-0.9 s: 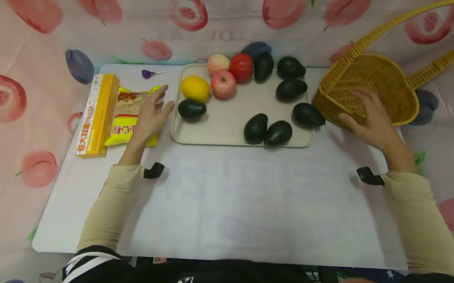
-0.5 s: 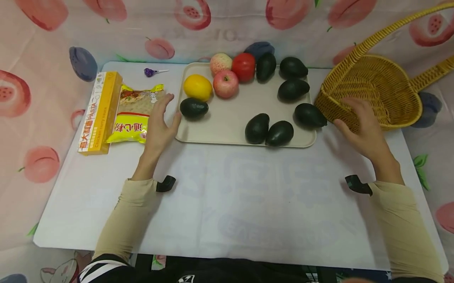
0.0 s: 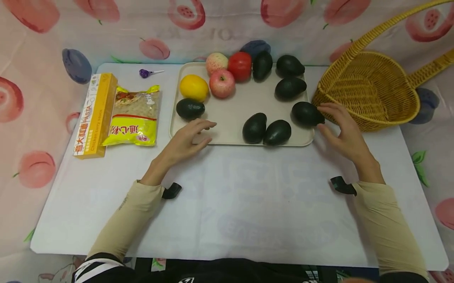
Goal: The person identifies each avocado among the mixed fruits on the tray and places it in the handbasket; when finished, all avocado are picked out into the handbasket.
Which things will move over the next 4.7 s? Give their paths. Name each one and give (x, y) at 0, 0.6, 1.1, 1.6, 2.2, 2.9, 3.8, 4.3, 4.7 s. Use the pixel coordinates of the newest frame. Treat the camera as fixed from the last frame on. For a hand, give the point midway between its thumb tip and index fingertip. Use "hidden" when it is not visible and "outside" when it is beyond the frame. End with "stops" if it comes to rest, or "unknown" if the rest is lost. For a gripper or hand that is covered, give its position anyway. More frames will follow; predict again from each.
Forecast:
dark green avocado: (307, 114) (307, 115) (306, 115) (318, 108) (342, 101) (363, 95) (347, 96) stops
left hand: (214, 133) (223, 142) (223, 143) stops
right hand: (319, 118) (307, 115) (304, 114) (315, 109) (340, 100) (365, 91) (347, 91) (343, 94) (350, 88)

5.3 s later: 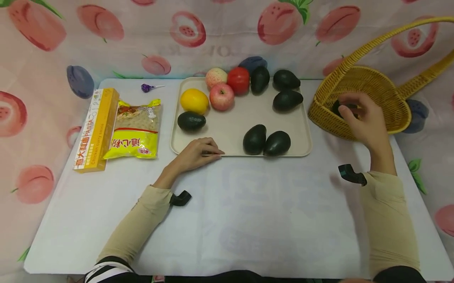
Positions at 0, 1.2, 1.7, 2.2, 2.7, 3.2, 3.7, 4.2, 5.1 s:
dark green avocado: (277, 144) (277, 145) (286, 137) (306, 125) (335, 114) (365, 111) (374, 110) (373, 113) (371, 115)
right hand: (341, 103) (275, 144) (284, 139) (305, 126) (332, 115) (363, 106) (375, 102) (375, 104) (371, 106)

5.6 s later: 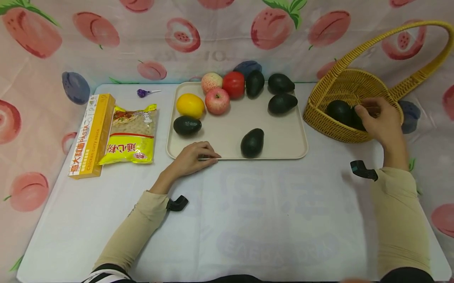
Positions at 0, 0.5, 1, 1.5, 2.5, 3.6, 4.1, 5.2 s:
dark green avocado: (252, 143) (252, 143) (252, 143) (252, 143) (252, 143) (292, 115) (319, 107) (339, 107)
right hand: (360, 103) (332, 113) (294, 130) (264, 135) (255, 142) (299, 117) (327, 111) (343, 106)

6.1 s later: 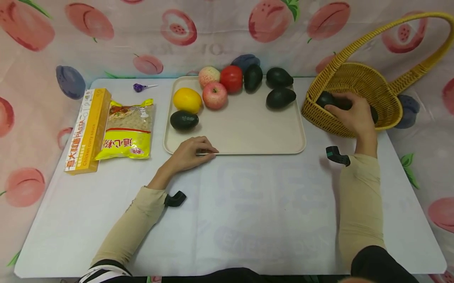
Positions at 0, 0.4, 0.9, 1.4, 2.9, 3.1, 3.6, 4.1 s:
right hand: (331, 99) (330, 101) (328, 101) (330, 100) (251, 119) (243, 121) (216, 124) (195, 121)

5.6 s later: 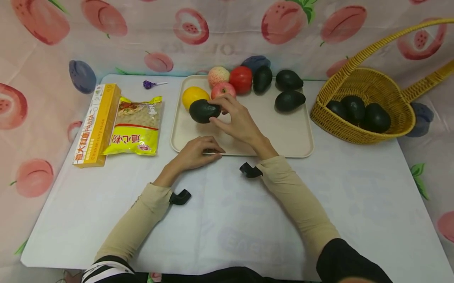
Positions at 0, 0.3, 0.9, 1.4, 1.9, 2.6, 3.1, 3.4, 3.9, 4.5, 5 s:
dark green avocado: (204, 111) (221, 101) (255, 89) (297, 80) (343, 78) (373, 84) (361, 87) (357, 86) (348, 89) (346, 92) (347, 94)
right hand: (211, 111) (228, 103) (264, 91) (307, 84) (353, 83) (384, 89) (370, 87) (365, 84) (356, 86) (349, 88) (356, 93)

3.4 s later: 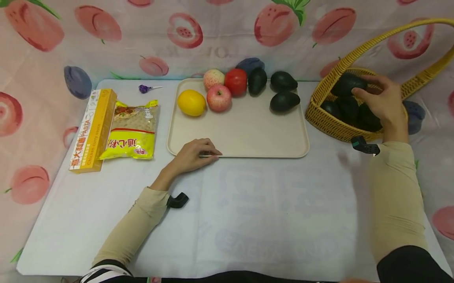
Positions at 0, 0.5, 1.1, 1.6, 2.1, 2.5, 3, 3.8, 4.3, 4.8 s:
dark green avocado: (348, 86) (341, 89) (338, 92) stops
right hand: (358, 84) (349, 86) (342, 88) (349, 92) (347, 90) (350, 85) (348, 90) (317, 102) (295, 101) (280, 102)

